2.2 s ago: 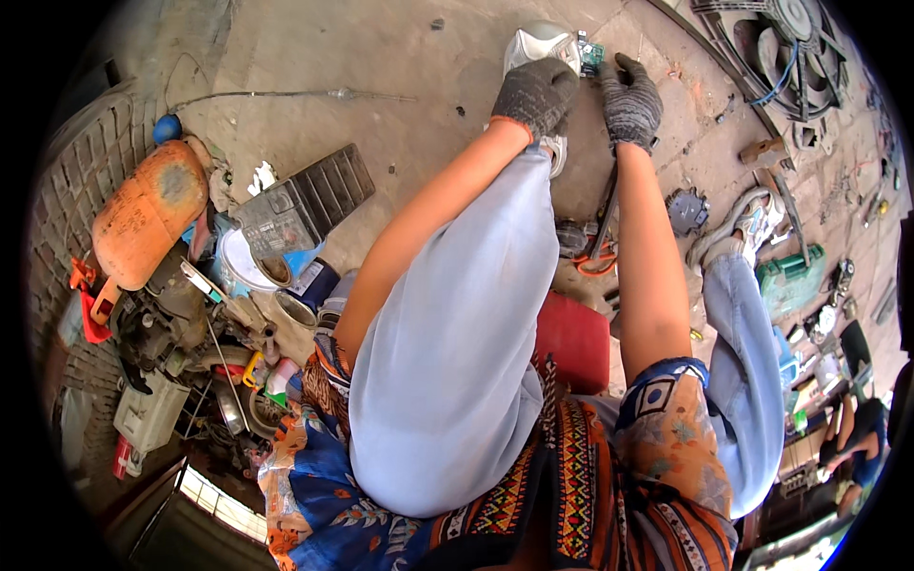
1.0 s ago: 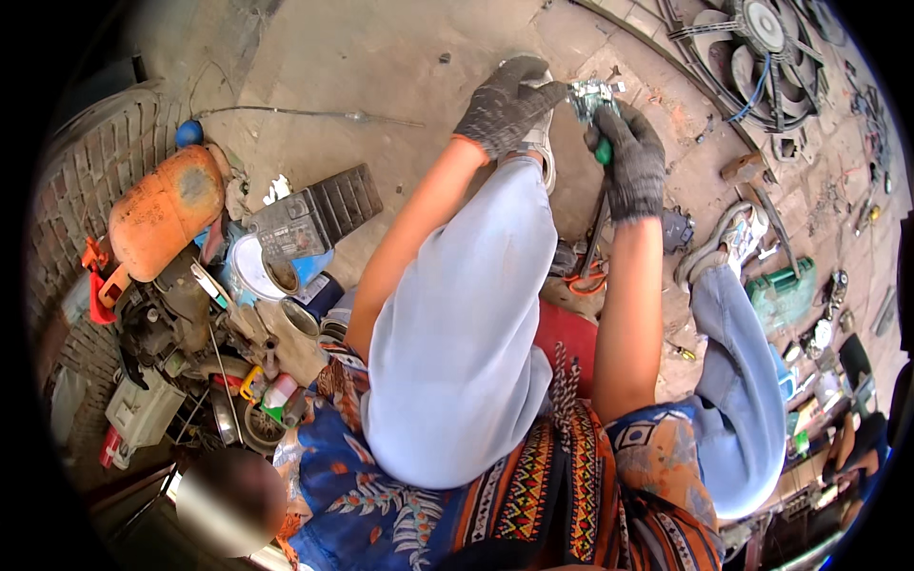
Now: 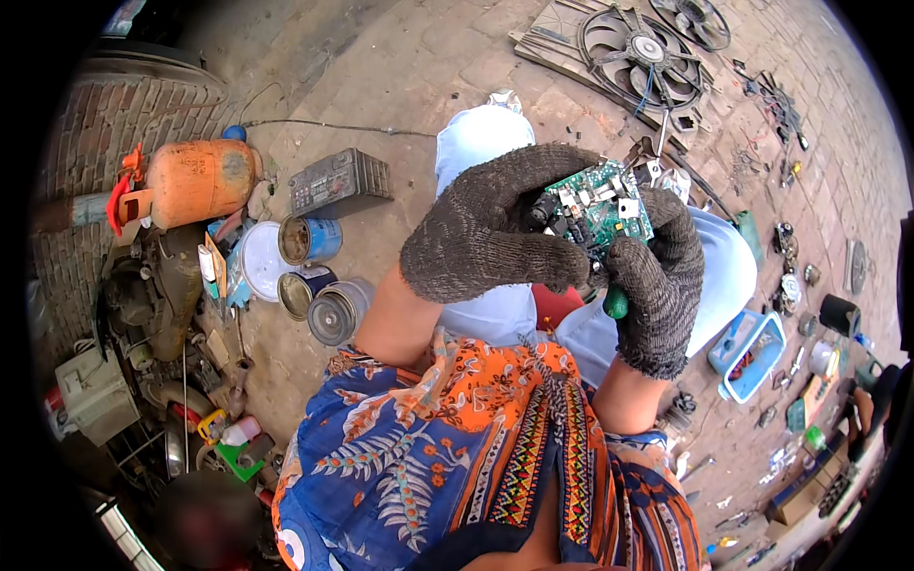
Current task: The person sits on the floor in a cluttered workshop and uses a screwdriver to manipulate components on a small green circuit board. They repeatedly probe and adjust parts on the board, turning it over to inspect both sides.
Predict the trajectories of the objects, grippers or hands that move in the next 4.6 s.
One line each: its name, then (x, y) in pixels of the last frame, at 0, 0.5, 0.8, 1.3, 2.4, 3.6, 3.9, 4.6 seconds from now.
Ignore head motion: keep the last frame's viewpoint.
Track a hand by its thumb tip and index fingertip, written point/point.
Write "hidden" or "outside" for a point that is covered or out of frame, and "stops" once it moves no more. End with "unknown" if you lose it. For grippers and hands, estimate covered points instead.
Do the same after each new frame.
small green circuit board: (597, 207) (542, 179) (511, 157) (527, 168) (469, 90) (451, 100) (459, 101) (473, 100)
green-handled screwdriver: (615, 300) (589, 261) (584, 246) stops
left hand: (576, 280)/(595, 169) (528, 178)/(539, 172) (496, 161)/(514, 158) (508, 173)/(525, 174) (455, 84)/(473, 81) (438, 82)/(462, 81) (441, 82)/(464, 78) (461, 75)/(479, 78)
right hand: (615, 248)/(630, 206) (608, 258)/(617, 235) (507, 325)/(516, 291) (435, 373)/(442, 342) (563, 211)/(566, 213) (562, 201)/(571, 207) (551, 202)/(559, 209) (562, 205)/(565, 212)

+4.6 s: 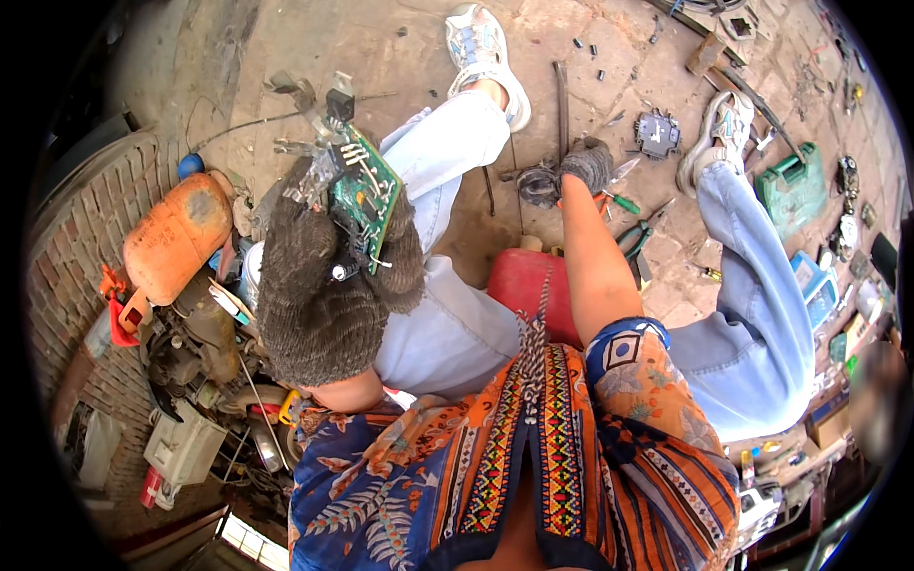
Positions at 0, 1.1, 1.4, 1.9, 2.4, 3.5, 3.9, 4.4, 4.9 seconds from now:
small green circuit board: (363, 193) (505, 362) (486, 468) (419, 479) (409, 460) (414, 421) (416, 408) (422, 391) (421, 399)
small thin metal blade: hidden (639, 418) (572, 443) (499, 463) (474, 459) hidden hidden hidden hidden
left hand: (299, 204)/(356, 130) (472, 412)/(505, 287) (478, 496)/(488, 427) (456, 515)/(418, 467) (442, 504)/(419, 445) (437, 469)/(445, 393) (442, 457)/(446, 374) (447, 439)/(438, 348) (445, 448)/(449, 352)
right hand: (583, 139)/(588, 145) (661, 459)/(673, 416) (562, 500)/(578, 479) (501, 468)/(517, 475) (479, 464)/(493, 477) (462, 440)/(466, 431) (466, 434)/(471, 424) stops

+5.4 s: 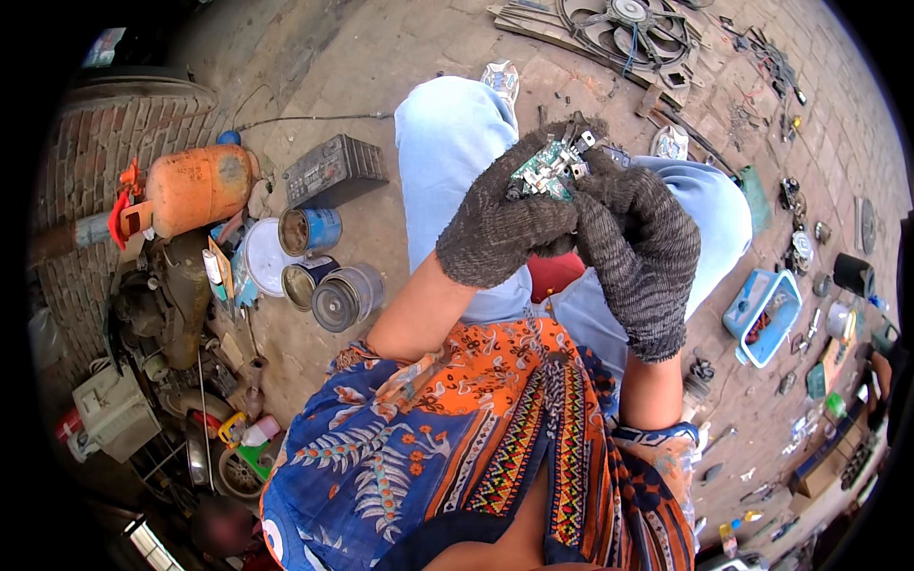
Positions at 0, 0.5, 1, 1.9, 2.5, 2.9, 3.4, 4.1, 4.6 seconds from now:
small green circuit board: (550, 170) (550, 163) (548, 159) (589, 148) (580, 151) (574, 156) stops
small thin metal blade: hidden hidden hidden (631, 194) (605, 170) hidden hidden hidden hidden
left hand: (573, 214)/(575, 130) (576, 205)/(577, 123) (567, 199)/(568, 123) (608, 197)/(608, 102) (602, 199)/(604, 105) (595, 205)/(601, 114) (592, 197)/(601, 114) stops
right hand: (581, 207)/(587, 187) (581, 200)/(585, 184) (579, 201)/(581, 183) (662, 193)/(666, 179) (611, 194)/(620, 172) (601, 194)/(608, 169) (600, 187)/(607, 166) stops

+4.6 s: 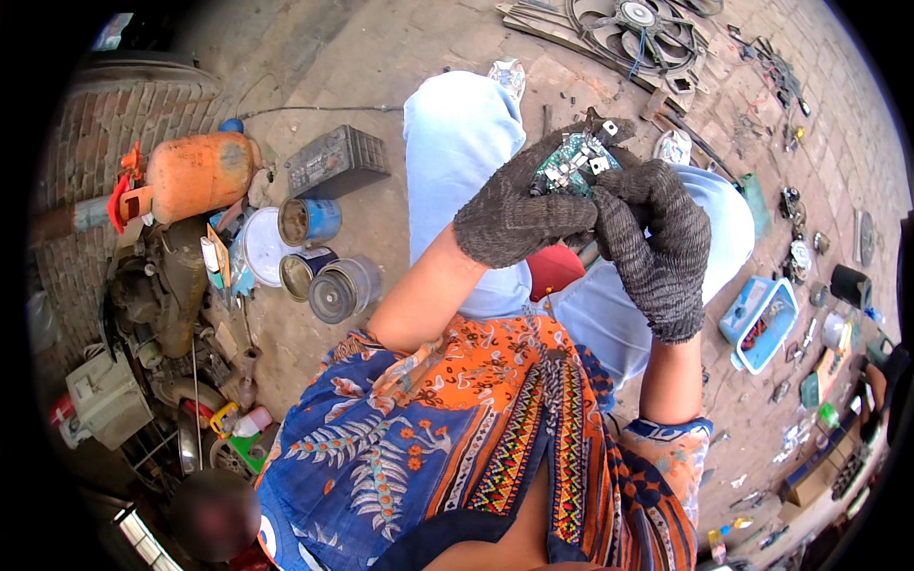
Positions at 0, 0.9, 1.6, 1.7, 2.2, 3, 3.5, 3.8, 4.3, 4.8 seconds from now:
small green circuit board: (576, 166) (581, 154) (583, 163) (587, 157) (585, 158) (587, 166) (586, 168) (593, 160) (599, 156) (592, 152)
left hand: (597, 215)/(611, 133) (603, 204)/(610, 122) (597, 208)/(612, 135) (604, 204)/(616, 131) (600, 203)/(616, 134) (604, 214)/(617, 132) (599, 218)/(617, 141) (606, 213)/(621, 128) (613, 205)/(625, 123) (609, 198)/(623, 133)
right hand: (601, 201)/(606, 185) (608, 193)/(613, 177) (609, 203)/(614, 188) (612, 196)/(617, 180) (611, 198)/(614, 180) (613, 208)/(617, 188) (610, 213)/(613, 191) (619, 205)/(624, 181) (620, 202)/(628, 178) (608, 201)/(616, 173)

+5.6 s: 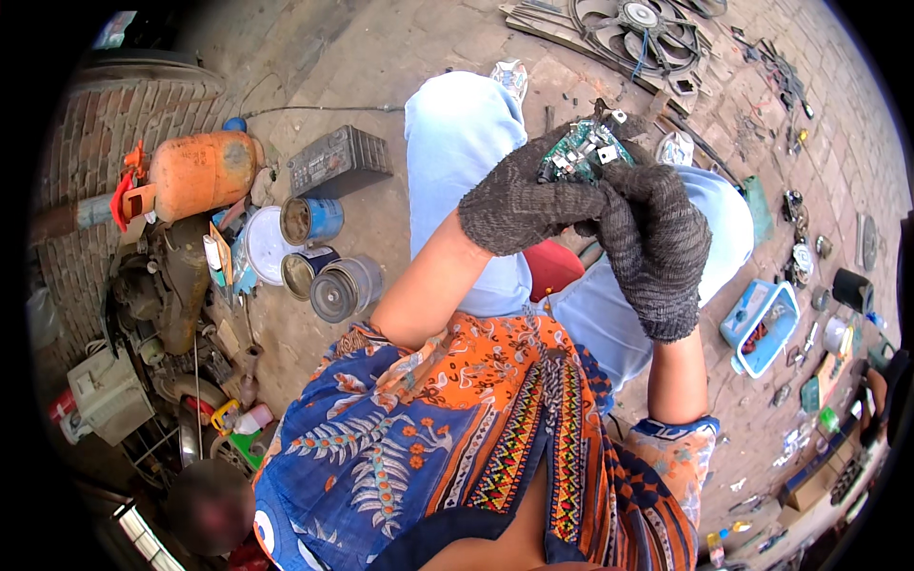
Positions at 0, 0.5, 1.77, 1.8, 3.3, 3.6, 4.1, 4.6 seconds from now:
small green circuit board: (586, 153) (594, 149) (589, 209) (590, 208) (573, 207) (575, 209) (567, 203) (565, 194)
small thin metal blade: hidden (614, 175) (653, 224) (654, 224) (623, 236) (620, 240) (609, 240) (606, 224)
left hand: (602, 202)/(625, 141) (608, 198)/(624, 130) (600, 221)/(613, 166) (600, 221)/(614, 165) (573, 219)/(609, 166) (576, 221)/(607, 172) (572, 211)/(599, 168) (576, 230)/(591, 186)
right hand: (602, 201)/(609, 175) (626, 200)/(630, 178) (665, 235)/(670, 210) (666, 237)/(671, 212) (640, 252)/(641, 226) (632, 264)/(630, 234) (626, 263)/(622, 230) (622, 255)/(618, 224)

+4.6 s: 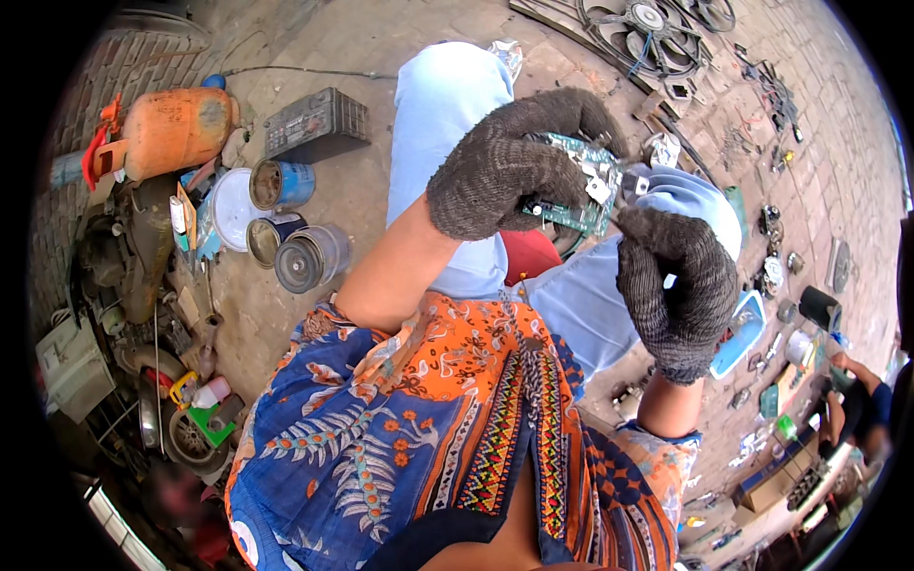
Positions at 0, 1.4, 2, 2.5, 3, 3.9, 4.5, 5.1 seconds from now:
small green circuit board: (580, 183) (597, 125) (612, 141) (637, 209) (628, 231) (620, 200) (618, 211) (611, 195)
left hand: (586, 222)/(610, 178) (570, 114)/(609, 114) (591, 163)/(597, 111) (610, 213)/(667, 190) (604, 229)/(634, 143) (634, 238)/(645, 179) (629, 248)/(661, 170) (598, 201)/(635, 178)
right hand: (626, 253)/(628, 221) (599, 198)/(626, 161) (625, 191)/(638, 162) (638, 231)/(672, 158) (638, 261)/(681, 176) (637, 227)/(689, 174) (627, 249)/(687, 213) (617, 241)/(660, 209)

